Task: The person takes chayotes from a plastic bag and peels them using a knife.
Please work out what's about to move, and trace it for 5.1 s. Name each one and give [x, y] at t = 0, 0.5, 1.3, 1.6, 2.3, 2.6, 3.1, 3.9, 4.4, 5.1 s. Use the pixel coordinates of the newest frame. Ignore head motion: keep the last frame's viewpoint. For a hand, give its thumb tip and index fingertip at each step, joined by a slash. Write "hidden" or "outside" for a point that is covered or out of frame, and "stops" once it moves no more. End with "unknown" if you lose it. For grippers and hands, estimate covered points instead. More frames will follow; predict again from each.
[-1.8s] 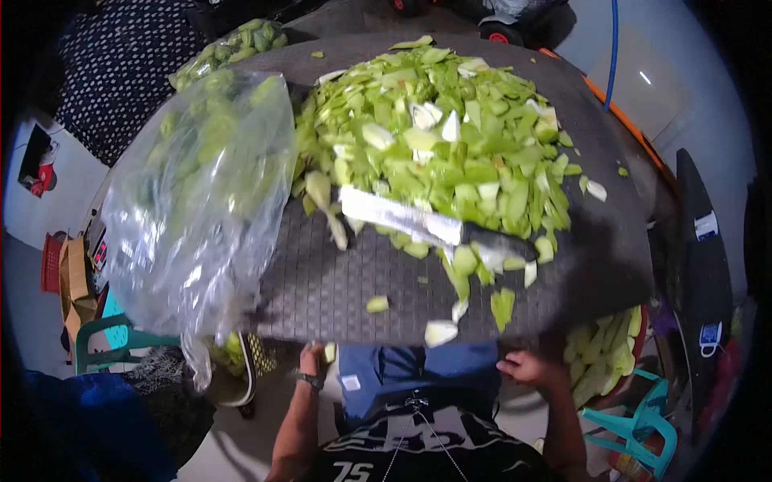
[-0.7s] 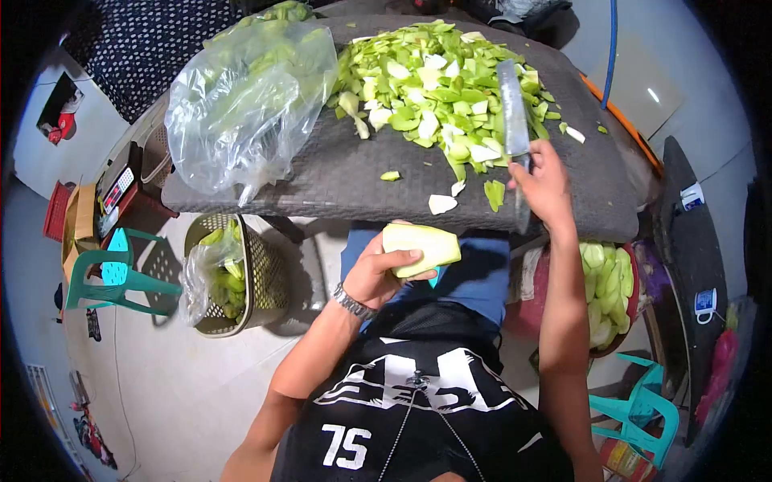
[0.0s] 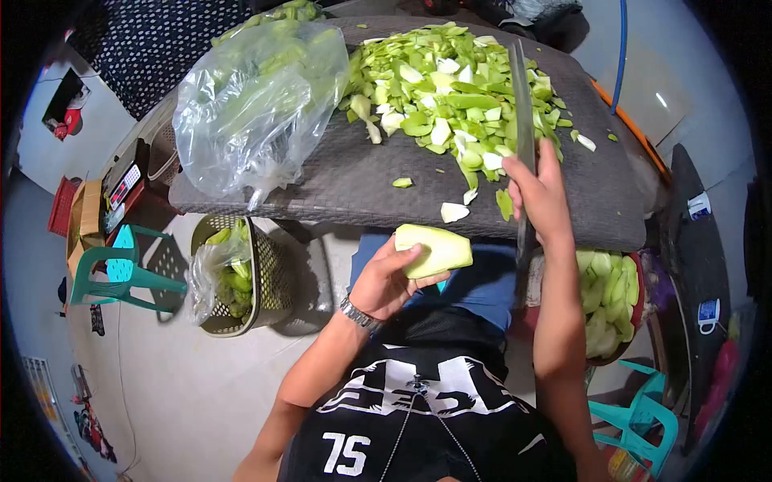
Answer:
knife with black handle: [525, 139] [456, 172] [443, 156] [443, 156] [443, 156] [443, 156] [443, 156] [439, 155] [437, 154] [510, 66]
peeled chayote half: [434, 251] [423, 269] [416, 289] [441, 292] [619, 316] hidden hidden hidden hidden hidden
large clear plastic bag of chayotes: [259, 108] [259, 108] [259, 108] [259, 108] [259, 108] [259, 108] [265, 97] [266, 91] [246, 83] [260, 86]
small white chayote piece: [454, 212] [454, 212] [471, 210] [496, 161] [496, 161] [496, 161] [496, 161] [496, 161] hidden hidden
left hand: [418, 247]/[429, 232] [413, 265]/[418, 258] [406, 287]/[414, 277] [434, 290]/[435, 284] [369, 264]/[375, 263] [278, 173]/[283, 156] [252, 83]/[242, 53] [246, 122]/[255, 129] [185, 136]/[163, 128] [295, 81]/[297, 101]
right hand: [505, 157]/[516, 161] [470, 190]/[476, 164] [479, 220]/[476, 198] [441, 309]/[452, 252] [613, 313]/[628, 315] [626, 307]/[638, 311] [280, 108]/[343, 51] [332, 91]/[325, 99] [474, 191]/[487, 168] [471, 111]/[484, 116]

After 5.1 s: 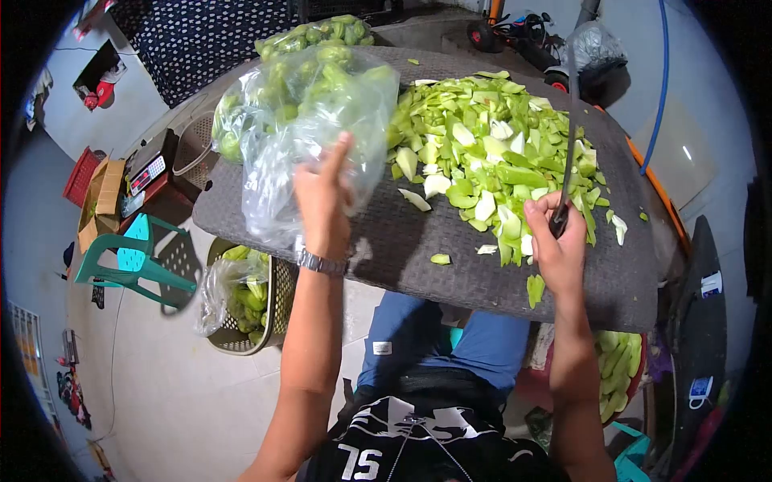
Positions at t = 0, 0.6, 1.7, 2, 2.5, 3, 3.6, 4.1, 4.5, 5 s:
knife with black handle: [571, 157] [455, 153] [378, 76] [418, 87] [385, 114] [361, 123] [393, 85] [482, 93] [475, 245] [461, 238]
large clear plastic bag of chayotes: [308, 139] [312, 141] [297, 131] [301, 143] [292, 145] [292, 142] [281, 143] [281, 154] [288, 164] [274, 176]
left hand: [346, 139]/[345, 158] [319, 131]/[320, 124] [293, 138]/[312, 173] [318, 161]/[327, 187] [300, 152]/[314, 170] [309, 166]/[318, 190] [266, 167]/[280, 195] [216, 206]/[220, 224] [261, 245]/[260, 238] [304, 134]/[310, 114]
right hand: [526, 208]/[537, 213] [466, 169]/[514, 181] [400, 81]/[451, 88] [440, 104]/[464, 117] [443, 98]/[423, 91] [393, 92]/[376, 95] [434, 61]/[414, 59] [505, 119]/[513, 114] [482, 265]/[501, 228] [345, 153]/[334, 136]

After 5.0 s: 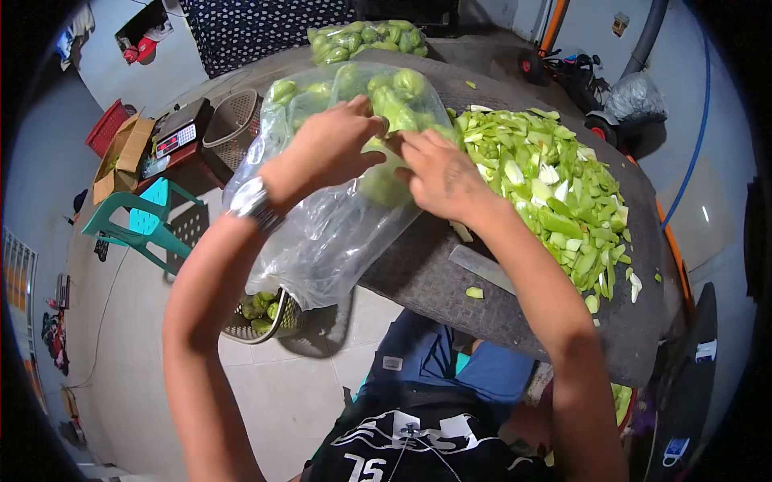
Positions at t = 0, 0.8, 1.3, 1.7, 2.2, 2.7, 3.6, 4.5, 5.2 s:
large clear plastic bag of chayotes: [332, 181] [367, 151] [341, 164] [336, 150] [337, 169] [348, 187] stops
whole green chayote: hidden hidden hidden hidden [399, 123] [476, 253] [450, 251] [473, 278] [450, 223]
left hand: [372, 143]/[381, 125] [339, 90]/[350, 83] [362, 212]/[378, 179] [333, 182]/[350, 152] [355, 224]/[362, 212] [464, 268]/[463, 239] [437, 252]/[460, 224] [472, 303]/[482, 254] [459, 248]/[434, 203]
right hand: [407, 172]/[399, 152] [447, 184]/[459, 191] [379, 140]/[419, 108] [388, 148]/[422, 112] [384, 144]/[428, 101] [454, 294]/[505, 232] [699, 389]/[724, 344] unknown

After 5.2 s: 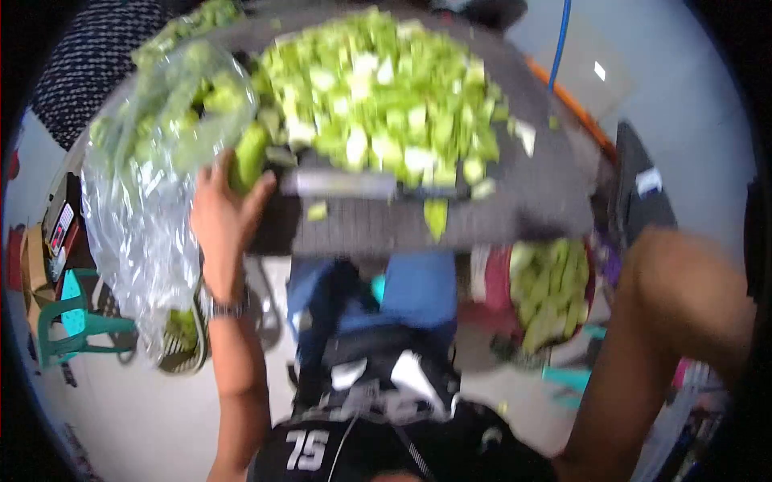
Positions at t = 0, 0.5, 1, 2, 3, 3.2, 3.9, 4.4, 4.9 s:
left hand: [271, 178]/[230, 150] [259, 180]/[230, 154] [285, 202]/[260, 176] [377, 272]/[361, 250] [292, 223]/[276, 220] unknown
right hand: [701, 224]/[702, 161] [679, 197]/[675, 143] [554, 242]/[552, 213] [534, 442]/[563, 408] [629, 393]/[673, 336] [626, 212]/[633, 147] [558, 176]/[556, 128] [513, 174]/[516, 129] [409, 205]/[407, 176]

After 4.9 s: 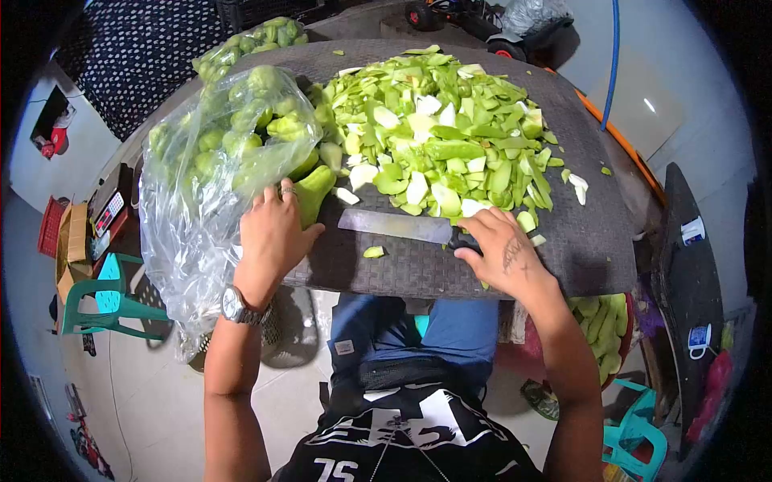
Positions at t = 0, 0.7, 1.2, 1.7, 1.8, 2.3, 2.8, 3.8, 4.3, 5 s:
knife with black handle: [432, 230] [496, 131] [426, 122] [475, 101] [482, 100] [476, 110] [486, 105] [459, 130] [500, 108] [447, 157]
whole green chayote: [308, 196] [363, 191] [421, 112] [410, 129] [390, 128] [423, 128] [440, 145] [421, 142] [421, 129] [432, 135]
left hand: [315, 227]/[283, 181] [357, 183]/[383, 172] [425, 141]/[411, 114] [420, 144]/[403, 116] [410, 127]/[401, 123] [399, 98]/[422, 113] [455, 182]/[432, 151] [428, 170]/[415, 132] [432, 169]/[424, 125] [431, 190]/[434, 158]
right hand: [463, 253]/[464, 224] [492, 177]/[508, 181] [435, 141]/[467, 126] [490, 121]/[507, 136] [494, 118]/[503, 143] [457, 135]/[457, 145] [460, 125]/[470, 129] [465, 144]/[493, 143] [515, 123]/[527, 155] [462, 169]/[480, 151]

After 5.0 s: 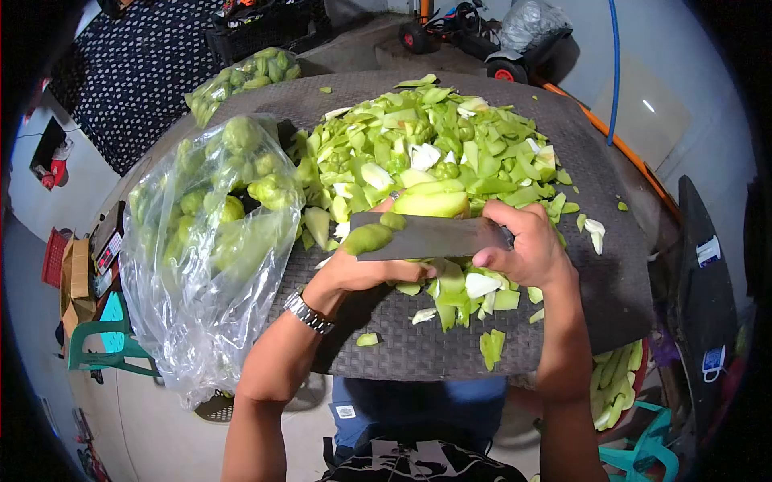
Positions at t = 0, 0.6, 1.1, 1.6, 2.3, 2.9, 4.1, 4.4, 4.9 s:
knife with black handle: [446, 237] [468, 189] [463, 202] [488, 152] [466, 204] [446, 197] [423, 249] [428, 248] [434, 217]
whole green chayote: [428, 205] [401, 206] [416, 222] [412, 209] [411, 215] [430, 221] [420, 217] [421, 214] [424, 233]
left hand: [427, 278]/[431, 234] [424, 247]/[420, 219] [440, 259]/[438, 229] [425, 229]/[423, 209] [439, 246]/[418, 203] [448, 256]/[432, 210] [424, 230]/[423, 209] [432, 253]/[428, 210] [434, 273]/[439, 244]
right hand: [464, 262]/[486, 226] [477, 218]/[506, 210] [469, 225]/[504, 206] [498, 182]/[510, 206] [476, 226]/[505, 209] [460, 219]/[486, 212] [434, 283]/[471, 234] [440, 272]/[481, 228] [455, 242]/[489, 219]

